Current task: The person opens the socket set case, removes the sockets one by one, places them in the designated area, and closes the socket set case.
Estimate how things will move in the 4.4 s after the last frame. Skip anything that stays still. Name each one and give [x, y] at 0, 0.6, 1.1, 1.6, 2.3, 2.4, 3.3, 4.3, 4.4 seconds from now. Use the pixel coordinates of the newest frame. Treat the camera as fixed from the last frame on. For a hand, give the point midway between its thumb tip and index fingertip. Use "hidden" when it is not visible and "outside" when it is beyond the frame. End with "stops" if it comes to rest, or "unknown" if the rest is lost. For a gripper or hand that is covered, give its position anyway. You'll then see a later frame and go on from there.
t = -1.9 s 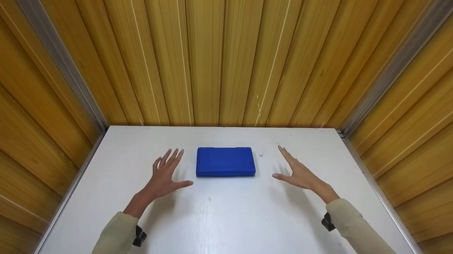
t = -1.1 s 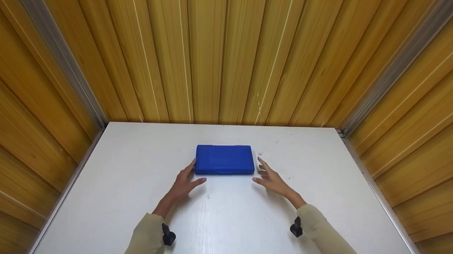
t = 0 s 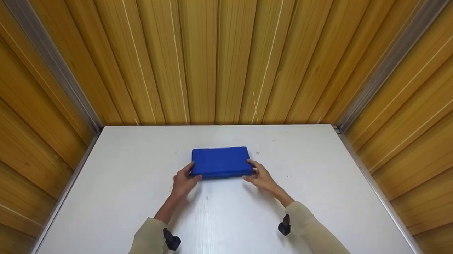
blue plastic socket set case: [222, 162] [223, 164] [225, 165] [224, 165] [224, 165] [224, 166] [223, 168] [221, 172] [221, 172]
right hand: [249, 171] [254, 168] [255, 170] [251, 163] [234, 167] [234, 167] [232, 176] [251, 176] [252, 178]

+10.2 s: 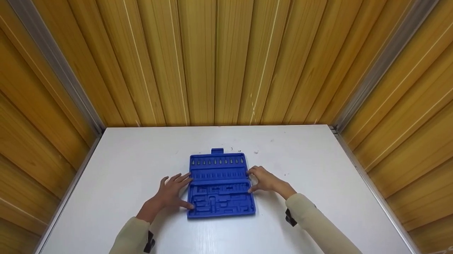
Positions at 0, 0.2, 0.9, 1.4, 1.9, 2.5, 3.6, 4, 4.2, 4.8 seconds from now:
small metal bit socket: [193, 163] [193, 163] [193, 163] [193, 163] [193, 161] [193, 162] [193, 161] [190, 162] [190, 161] [197, 154]
right hand: [252, 186] [252, 185] [220, 161] [200, 160] [198, 163] [197, 163] [195, 164] [193, 166] [193, 165] [200, 158]

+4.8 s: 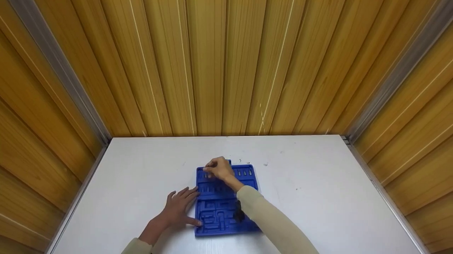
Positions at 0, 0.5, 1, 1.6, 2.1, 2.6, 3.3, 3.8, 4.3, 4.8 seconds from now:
small metal bit socket: [205, 167] [232, 165] [253, 169] [266, 173] [267, 180] stops
right hand: [208, 171] [235, 167] [257, 172] [268, 176] [269, 184] [269, 185] [271, 186] [263, 180] [231, 176] [211, 174]

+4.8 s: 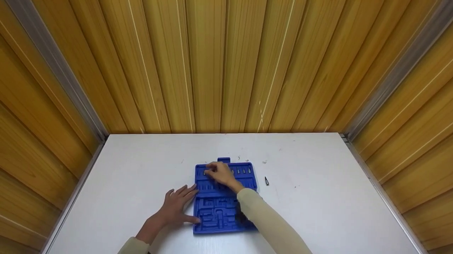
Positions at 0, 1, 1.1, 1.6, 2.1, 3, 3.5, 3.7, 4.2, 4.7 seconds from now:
small metal bit socket: [205, 173] [205, 172] [204, 172] [208, 172] [228, 173] [264, 171] [272, 174] [272, 174] [271, 179] [271, 180]
right hand: [209, 172] [207, 175] [207, 176] [212, 177] [232, 175] [265, 174] [273, 176] [274, 176] [274, 182] [273, 183]

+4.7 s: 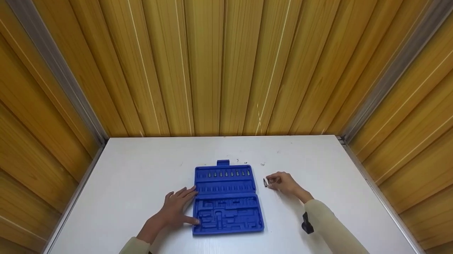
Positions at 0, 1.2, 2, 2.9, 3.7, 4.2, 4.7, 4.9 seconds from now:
small metal bit socket: [210, 174] [210, 174] [210, 173] [209, 171] [236, 165] [264, 167] [275, 173] [275, 176]
right hand: [272, 185] [229, 173] [212, 175] [213, 175] [239, 167] [266, 169] [277, 175] [277, 179]

